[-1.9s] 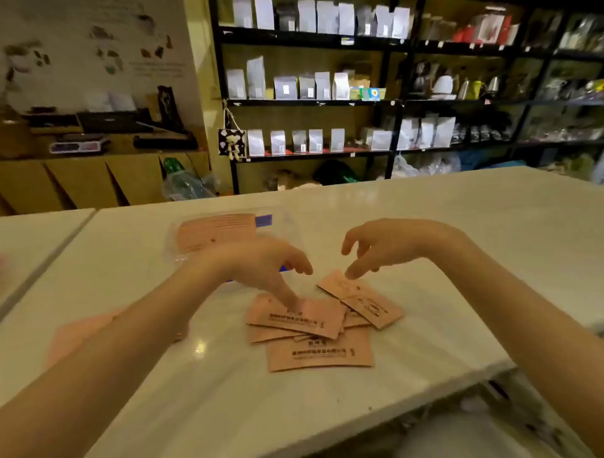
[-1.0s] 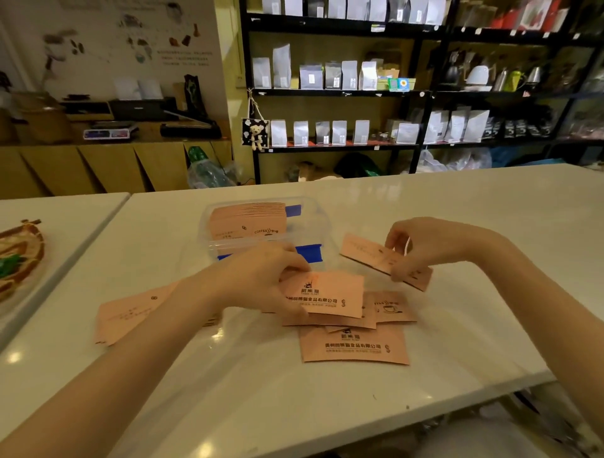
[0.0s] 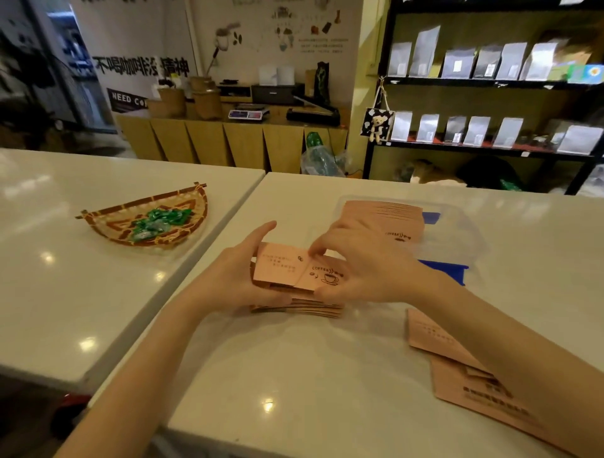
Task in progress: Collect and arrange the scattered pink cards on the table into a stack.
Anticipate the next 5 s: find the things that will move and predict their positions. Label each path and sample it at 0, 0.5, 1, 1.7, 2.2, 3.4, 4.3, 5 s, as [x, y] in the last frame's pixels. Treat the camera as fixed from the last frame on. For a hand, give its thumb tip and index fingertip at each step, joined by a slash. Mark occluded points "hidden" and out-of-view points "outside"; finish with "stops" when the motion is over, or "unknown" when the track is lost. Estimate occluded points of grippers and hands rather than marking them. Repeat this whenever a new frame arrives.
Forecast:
pink printed card: [300, 271] [301, 281] [281, 277] [281, 277] hidden hidden hidden hidden
pink printed card: [444, 339] [444, 339] [444, 339] [470, 345] [390, 272] [299, 275] [307, 277] [307, 277]
pink printed card: [481, 374] [481, 374] [481, 374] [561, 373] [479, 284] hidden hidden hidden
pink printed card: [491, 399] [491, 399] [491, 399] [491, 399] [491, 399] [491, 399] [492, 393] [483, 349]
left hand: [295, 297]/[282, 215] [306, 294]/[303, 235] [454, 344]/[472, 279] [455, 365]/[461, 319] [379, 300]/[391, 247] [285, 299]/[286, 245] [503, 425]/[501, 337] [486, 391]/[489, 316]
right hand: [309, 289]/[299, 251] [317, 292]/[309, 235] [485, 329]/[472, 258] [541, 389]/[517, 335] [464, 307]/[457, 258] [305, 298]/[308, 255] [524, 423]/[494, 345] [509, 387]/[494, 324]

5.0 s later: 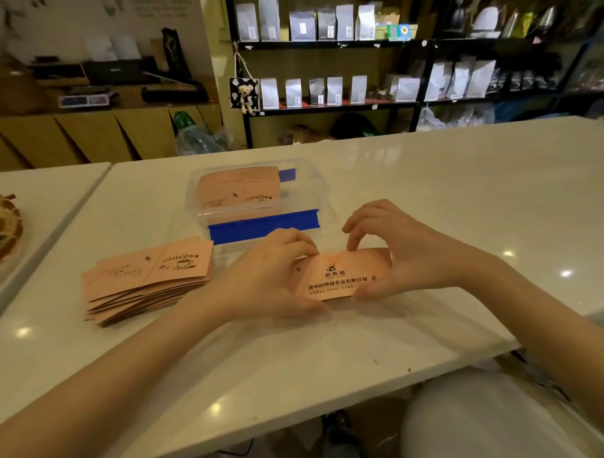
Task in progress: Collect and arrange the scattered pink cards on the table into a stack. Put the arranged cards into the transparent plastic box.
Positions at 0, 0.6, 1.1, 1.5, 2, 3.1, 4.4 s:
pink printed card: [338, 276] [182, 231] [147, 265] [150, 270] [152, 271] [161, 280] hidden
stack of pink cards: [148, 282] [148, 282] [148, 282] [143, 295] [146, 289] [151, 287] [263, 251]
left hand: [336, 309]/[334, 247] [175, 267]/[164, 200] [129, 293]/[125, 246] [130, 296]/[129, 246] [113, 271]/[119, 267] [127, 290]/[120, 271] [254, 284]/[244, 232]
right hand: [348, 298]/[336, 252] [192, 259]/[184, 195] [151, 286]/[150, 240] [159, 293]/[152, 247] [160, 266]/[150, 234] [162, 284]/[159, 266] [284, 277]/[280, 231]

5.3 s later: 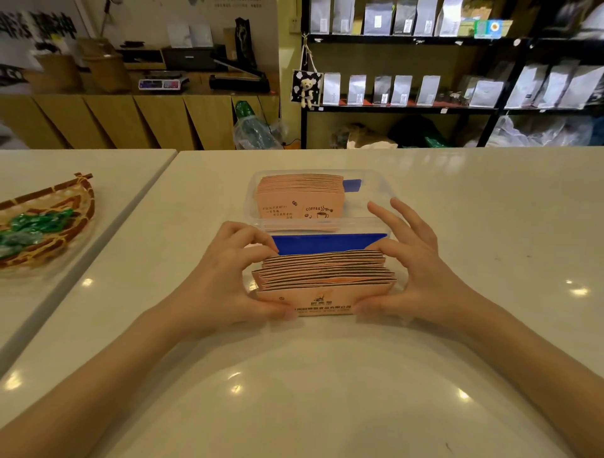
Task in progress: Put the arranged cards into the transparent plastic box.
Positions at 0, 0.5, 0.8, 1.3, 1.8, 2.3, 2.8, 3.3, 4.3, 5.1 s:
stack of pink cards: [323, 281] [325, 281] [324, 279] [325, 281] [324, 282] [316, 175] [304, 213] stops
left hand: [299, 318]/[298, 262] [306, 316]/[299, 232] [316, 305]/[299, 232] [301, 313]/[297, 245] [293, 309]/[303, 261] [286, 180]/[283, 149] [277, 221]/[276, 206] [273, 222]/[267, 204] [274, 218]/[273, 192] [276, 219]/[270, 186]
right hand: [349, 312]/[343, 257] [343, 316]/[335, 239] [328, 311]/[336, 228] [354, 309]/[351, 252] [362, 304]/[354, 259] [349, 188]/[350, 160] [329, 216]/[325, 200] [328, 215]/[326, 199] [346, 212]/[345, 207] [340, 189]/[331, 192]

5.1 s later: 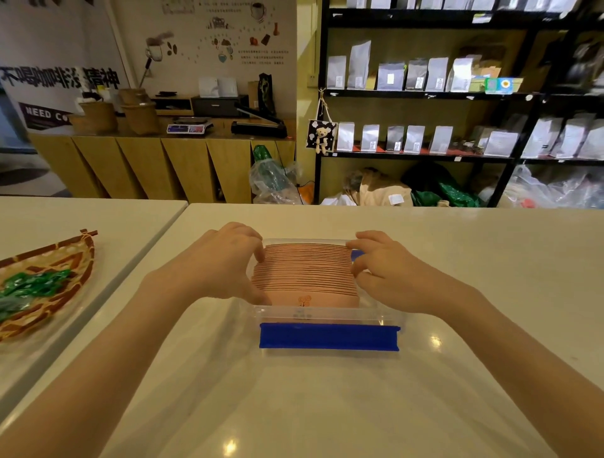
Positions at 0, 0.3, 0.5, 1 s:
right hand: [348, 267]/[338, 265] [350, 262]/[340, 259] [352, 258]/[343, 256] [350, 263]/[338, 247]

